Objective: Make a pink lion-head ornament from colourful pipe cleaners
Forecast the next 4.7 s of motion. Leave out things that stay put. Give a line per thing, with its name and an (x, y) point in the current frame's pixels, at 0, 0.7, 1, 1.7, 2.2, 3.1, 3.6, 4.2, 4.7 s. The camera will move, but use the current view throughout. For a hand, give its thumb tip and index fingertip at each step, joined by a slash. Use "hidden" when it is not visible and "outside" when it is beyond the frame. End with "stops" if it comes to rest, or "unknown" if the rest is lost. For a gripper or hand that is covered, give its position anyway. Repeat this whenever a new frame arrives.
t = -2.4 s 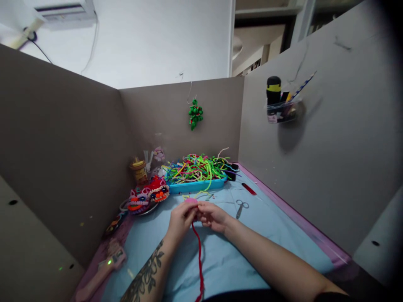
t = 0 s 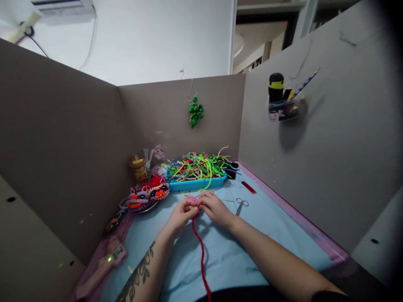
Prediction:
long red pipe cleaner: (203, 252) (199, 251) (198, 250) (203, 251) (171, 245) (165, 240) (166, 240) (164, 242) (169, 242)
small metal scissors: (241, 205) (241, 205) (241, 205) (241, 205) (241, 205) (241, 205) (240, 206) (240, 206) (225, 209)
left hand: (201, 209)/(195, 208) (199, 210)/(191, 208) (200, 213)/(192, 210) (200, 208)/(195, 208) (187, 208)/(187, 210) (180, 211)/(179, 213) (180, 211)/(179, 213) (181, 205)/(177, 208) (183, 203)/(180, 206)
right hand: (201, 206)/(197, 207) (199, 201)/(198, 203) (200, 208)/(197, 207) (196, 202)/(199, 207) (207, 191)/(204, 190) (207, 194)/(205, 193) (216, 188)/(214, 189) (245, 203)/(238, 202) (237, 214)/(234, 212)

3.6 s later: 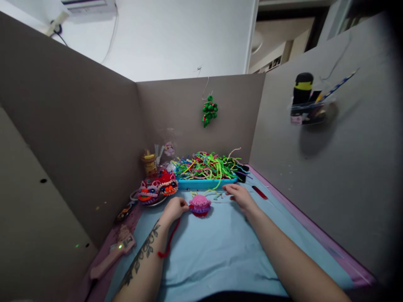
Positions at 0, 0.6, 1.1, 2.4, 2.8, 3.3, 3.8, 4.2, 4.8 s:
long red pipe cleaner: (173, 235) (172, 236) (177, 237) (194, 244) (193, 245) (190, 245) (190, 246) (187, 247) (179, 245)
small metal scissors: (250, 209) (249, 210) (234, 211) (211, 217) stops
left hand: (188, 208)/(186, 210) (190, 202)/(185, 205) (193, 200)/(189, 203) (206, 203)/(199, 204) (207, 206)/(200, 207) (204, 206)/(198, 207) (205, 207)/(202, 209) (203, 208)/(203, 213) (196, 209)/(200, 212)
right hand: (225, 189)/(223, 190) (255, 208)/(248, 205) (246, 218)/(243, 215) (211, 229)/(215, 227) (211, 229)/(214, 227) (210, 224)/(219, 224) (214, 232)/(218, 231) stops

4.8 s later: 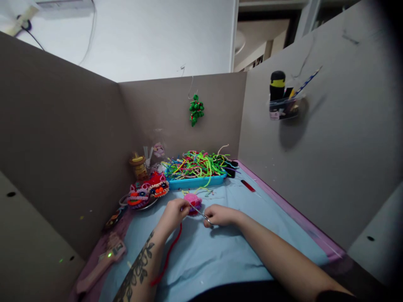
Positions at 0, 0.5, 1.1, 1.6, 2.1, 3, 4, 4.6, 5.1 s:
long red pipe cleaner: (171, 247) (168, 247) (170, 248) (173, 241) (173, 242) (177, 244) (167, 266) (175, 236) (175, 237)
small metal scissors: (201, 215) (201, 217) (202, 218) (207, 215) (234, 189) (233, 192) stops
left hand: (187, 209)/(191, 211) (186, 211)/(188, 213) (190, 211)/(190, 216) (184, 199)/(183, 203) (186, 202)/(186, 205) (194, 210)/(194, 213) (188, 205)/(190, 208) (192, 207)/(193, 209) (192, 208)/(193, 209)
right hand: (205, 226)/(211, 226) (205, 228)/(212, 227) (208, 232)/(210, 230) (208, 225)/(211, 222) (238, 195)/(237, 195) (199, 205)/(199, 208) (196, 202)/(198, 207) (197, 204)/(195, 207) (197, 205)/(195, 208)

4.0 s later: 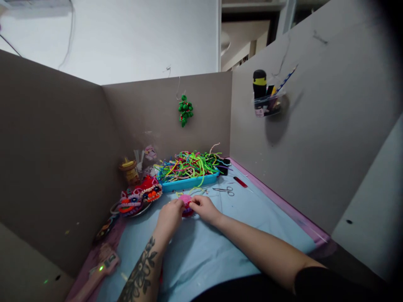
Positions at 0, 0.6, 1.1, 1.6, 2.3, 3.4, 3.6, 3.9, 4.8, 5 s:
long red pipe cleaner: (161, 273) (169, 241) (168, 241) (163, 283) (166, 247) (160, 217) stops
small red pipe-cleaner coil: (188, 206) (188, 206) (188, 206) (190, 208) (190, 207) (193, 219) (197, 226) (196, 223) (194, 213) (193, 212)
left hand: (182, 207)/(184, 210) (186, 209)/(187, 211) (186, 210)/(188, 211) (187, 210)/(189, 212) (189, 209)/(189, 213) (195, 218)/(197, 218) (200, 228)/(199, 229) (197, 223)/(198, 224) (194, 215)/(194, 215) (195, 216)/(194, 217)
right hand: (190, 204)/(192, 208) (190, 206)/(189, 209) (191, 207)/(189, 209) (193, 208)/(192, 211) (192, 209)/(193, 210) (195, 222)/(196, 223) (199, 234)/(198, 233) (197, 230)/(197, 228) (195, 214)/(196, 216) (196, 215)/(197, 217)

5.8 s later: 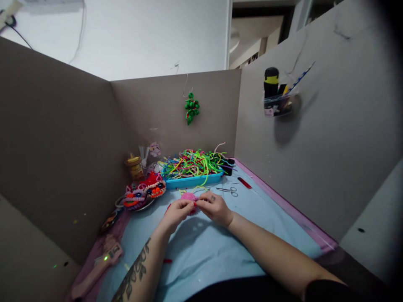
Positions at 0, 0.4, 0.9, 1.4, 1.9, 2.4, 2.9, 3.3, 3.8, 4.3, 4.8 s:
long red pipe cleaner: (167, 210) (167, 210) (167, 210) (167, 210) (167, 210) (167, 210) (167, 210) (167, 210) (167, 210) (160, 247) (149, 214)
left hand: (197, 204)/(196, 211) (196, 205)/(197, 207) (197, 209)/(200, 204) (198, 208)/(196, 216) (196, 206)/(199, 211) (197, 206)/(198, 213) (198, 205)/(195, 216) (198, 206)/(198, 213) (185, 195)/(188, 198) (168, 215)/(167, 209) (177, 198)/(173, 188)

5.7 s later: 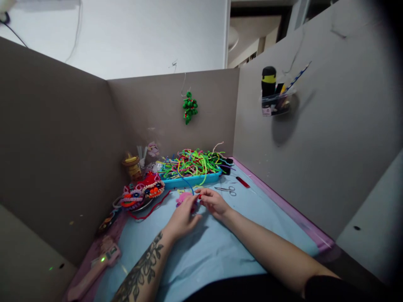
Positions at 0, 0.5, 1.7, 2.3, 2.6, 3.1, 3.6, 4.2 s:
blue pipe cleaner: (185, 181) (187, 181) (164, 202) (162, 205) (161, 204) (162, 205) (161, 205) (162, 208)
small red pipe-cleaner coil: (199, 197) (199, 199) (198, 203) stops
left hand: (199, 215)/(199, 195) (201, 222)/(208, 215) (187, 203)/(192, 201) (190, 207)/(196, 203) (190, 207)/(196, 206) (191, 209)/(196, 209) (190, 209)/(195, 209) (193, 207)/(196, 209)
right hand: (200, 198)/(202, 198) (198, 200)/(200, 199) (198, 205)/(200, 203) (194, 209)/(197, 207) (193, 210)/(196, 208) (194, 210)/(195, 210) (195, 208)/(195, 209) (195, 200)/(198, 203)

